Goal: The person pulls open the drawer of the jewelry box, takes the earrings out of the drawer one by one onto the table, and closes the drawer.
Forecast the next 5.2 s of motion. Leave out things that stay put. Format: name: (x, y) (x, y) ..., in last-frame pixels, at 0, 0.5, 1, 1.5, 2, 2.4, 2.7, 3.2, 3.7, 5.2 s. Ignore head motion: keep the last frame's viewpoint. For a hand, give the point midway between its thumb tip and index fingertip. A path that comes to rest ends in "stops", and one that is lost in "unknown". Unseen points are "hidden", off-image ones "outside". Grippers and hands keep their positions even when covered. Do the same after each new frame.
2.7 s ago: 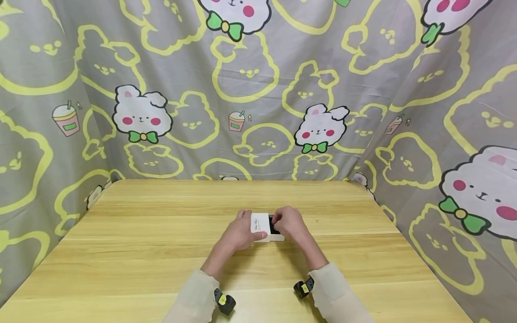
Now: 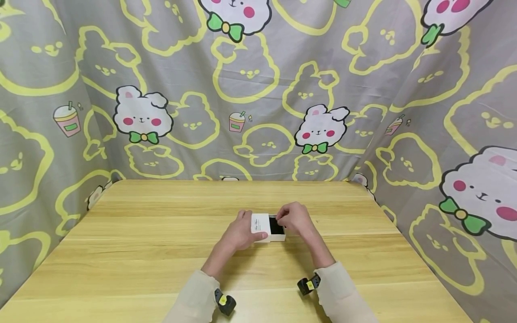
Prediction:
small silver earring: (277, 220) (280, 218) (287, 217) (299, 216) (304, 217) (307, 220) (309, 221) (311, 225) stops
right hand: (279, 223) (282, 221) (288, 217) (300, 213) (306, 215) (310, 219) (312, 221) stops

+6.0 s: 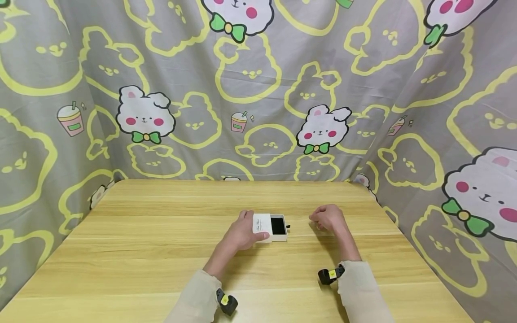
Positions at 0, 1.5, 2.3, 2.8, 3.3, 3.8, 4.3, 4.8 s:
right hand: (313, 220) (289, 221) (285, 221) (284, 222) (282, 222) (278, 222) (275, 223) (274, 224)

